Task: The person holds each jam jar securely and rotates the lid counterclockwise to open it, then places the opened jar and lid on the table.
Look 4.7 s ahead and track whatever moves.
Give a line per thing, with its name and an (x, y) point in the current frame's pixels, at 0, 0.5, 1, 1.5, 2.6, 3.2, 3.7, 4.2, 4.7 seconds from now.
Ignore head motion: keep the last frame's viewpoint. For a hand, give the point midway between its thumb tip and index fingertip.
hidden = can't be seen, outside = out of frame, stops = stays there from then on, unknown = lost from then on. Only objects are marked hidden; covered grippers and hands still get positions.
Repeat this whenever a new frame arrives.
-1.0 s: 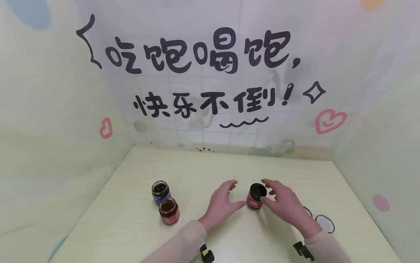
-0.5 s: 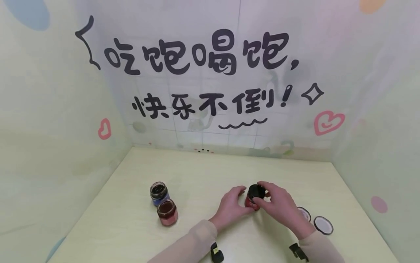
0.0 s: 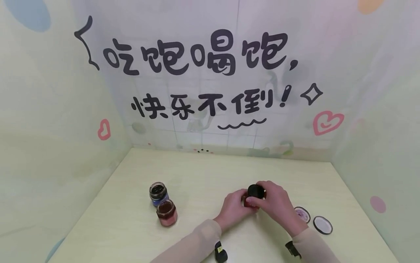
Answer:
red-labeled jam jar: (251, 201) (249, 201) (238, 201) (229, 205) (228, 214) (229, 214) (229, 215) stops
black jar lid: (256, 191) (255, 191) (246, 191) (239, 195) (240, 200) stops
left hand: (250, 201) (246, 201) (238, 201) (229, 206) (229, 216) stops
right hand: (246, 193) (243, 192) (236, 191) (229, 194) (227, 198) stops

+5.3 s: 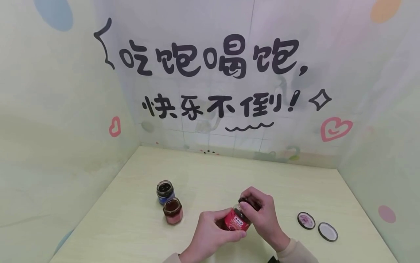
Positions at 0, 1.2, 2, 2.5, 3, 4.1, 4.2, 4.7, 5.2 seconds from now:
red-labeled jam jar: (236, 220) (229, 222) (227, 221) (226, 223) (225, 224) (226, 226) (226, 226) (226, 227) (224, 228)
black jar lid: (247, 205) (241, 209) (239, 208) (238, 210) (237, 210) (239, 214) (239, 213) (238, 215) (235, 216)
left hand: (235, 221) (230, 222) (227, 223) (227, 224) (225, 225) (226, 226) (226, 226) (226, 227) (225, 230)
right hand: (235, 201) (231, 205) (227, 205) (226, 206) (225, 208) (229, 208) (229, 209) (227, 211) (225, 213)

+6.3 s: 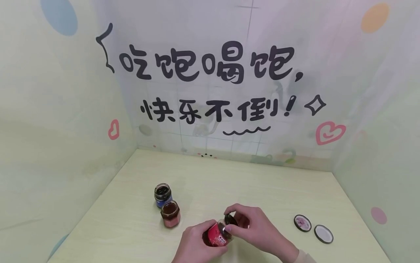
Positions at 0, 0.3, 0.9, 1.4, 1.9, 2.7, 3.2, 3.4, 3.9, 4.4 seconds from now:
red-labeled jam jar: (217, 235) (215, 236) (209, 234) (193, 233) (179, 233) (166, 235) (155, 228) (152, 223) (149, 219) (148, 216)
black jar lid: (231, 222) (230, 223) (233, 224) (249, 233) (264, 236) (287, 241) (289, 240) stops
left hand: (219, 237) (217, 237) (207, 235) (194, 233) (181, 231) (169, 232) (159, 225) (154, 221) (150, 216) (148, 214)
right hand: (220, 221) (219, 224) (225, 225) (241, 234) (260, 238) (273, 242) stops

